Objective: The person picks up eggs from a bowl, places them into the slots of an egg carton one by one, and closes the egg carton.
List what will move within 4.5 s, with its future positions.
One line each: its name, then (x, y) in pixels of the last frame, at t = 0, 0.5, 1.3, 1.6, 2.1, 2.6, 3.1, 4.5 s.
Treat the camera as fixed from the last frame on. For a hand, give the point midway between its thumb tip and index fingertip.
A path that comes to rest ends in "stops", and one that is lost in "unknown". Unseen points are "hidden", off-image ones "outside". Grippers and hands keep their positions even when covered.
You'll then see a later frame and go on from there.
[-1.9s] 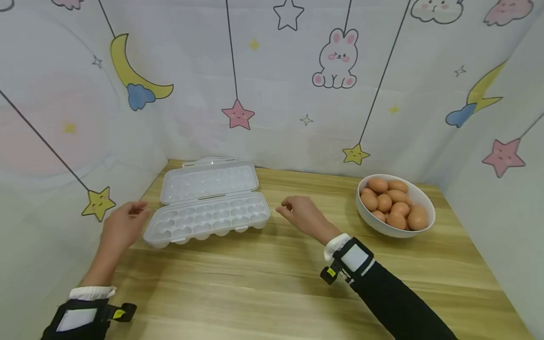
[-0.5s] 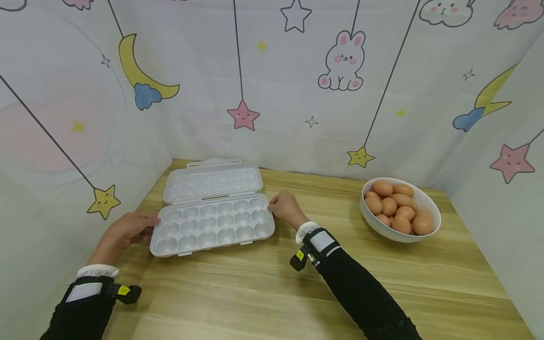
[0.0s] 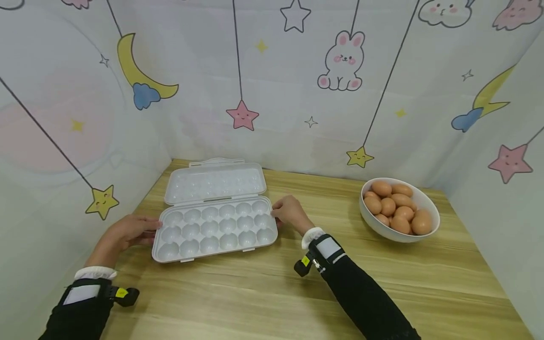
clear plastic egg carton: (215, 212) (230, 219) (266, 233) (277, 237) (290, 243) (295, 246) stops
left hand: (159, 223) (175, 229) (209, 236) (219, 238) (231, 243) (236, 246) stops
right hand: (267, 213) (282, 227) (318, 250) (330, 256) (345, 263) (350, 266) (350, 266) (412, 196)

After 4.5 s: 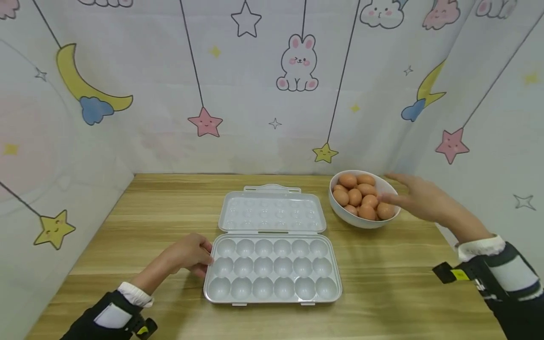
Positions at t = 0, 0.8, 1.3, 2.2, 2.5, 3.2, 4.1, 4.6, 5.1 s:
brown egg: (348, 179) (348, 179) (348, 179) (342, 180) (341, 181) (354, 169) (361, 166) (340, 203) (326, 230)
right hand: (372, 185) (343, 161) (336, 171) (334, 181) (333, 182) (347, 172) (349, 164) (329, 201) (317, 229)

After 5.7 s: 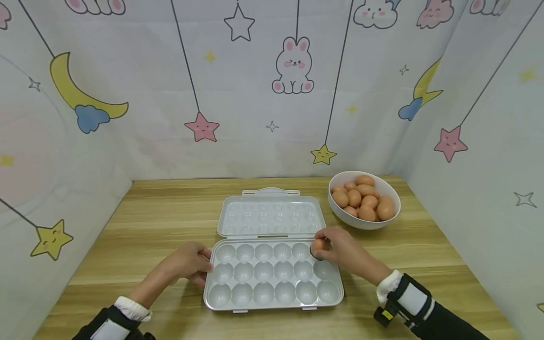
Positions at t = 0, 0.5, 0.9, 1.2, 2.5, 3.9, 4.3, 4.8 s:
right hand: (309, 246) (310, 248) (309, 248) (309, 247) (353, 193) (368, 183) (370, 195) (373, 203)

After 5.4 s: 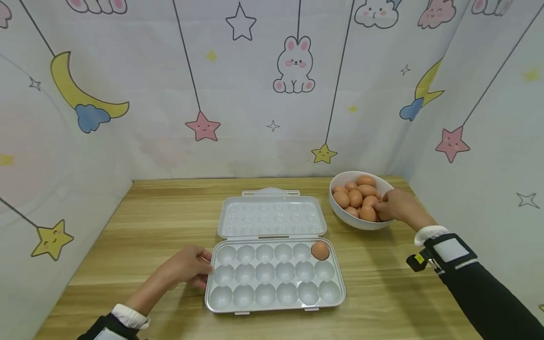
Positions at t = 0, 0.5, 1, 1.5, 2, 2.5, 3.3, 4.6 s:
brown egg: (384, 211) (388, 205) (394, 194) (378, 205) (349, 232) (331, 251) (325, 268) (324, 269)
right hand: (372, 207) (378, 202) (378, 189) (362, 203) (337, 234) (320, 251) (314, 267) (321, 253)

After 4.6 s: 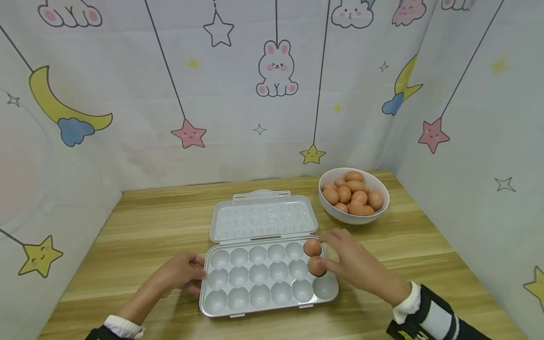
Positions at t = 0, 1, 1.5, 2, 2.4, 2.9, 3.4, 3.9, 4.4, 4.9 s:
brown egg: (356, 209) (356, 209) (356, 209) (355, 207) (353, 207) (353, 205) (358, 201) (360, 189) (355, 192) (346, 211)
right hand: (312, 250) (340, 212) (341, 196) (339, 205) (340, 208) (337, 206) (340, 200) (347, 187) (341, 192) (333, 215)

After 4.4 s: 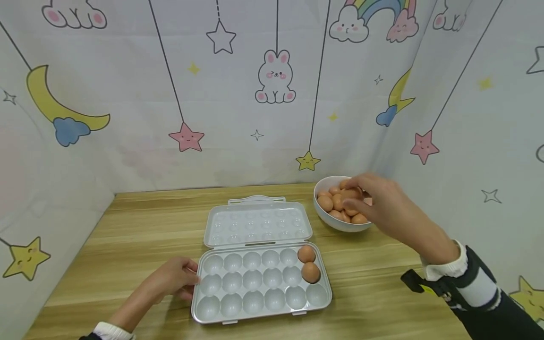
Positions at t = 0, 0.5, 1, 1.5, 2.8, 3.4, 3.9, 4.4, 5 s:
brown egg: (351, 198) (341, 216) (330, 246) (324, 269) (316, 294) stops
right hand: (337, 198) (329, 221) (319, 249) (312, 271) (306, 295) (305, 293) (310, 271) (316, 233) (324, 198)

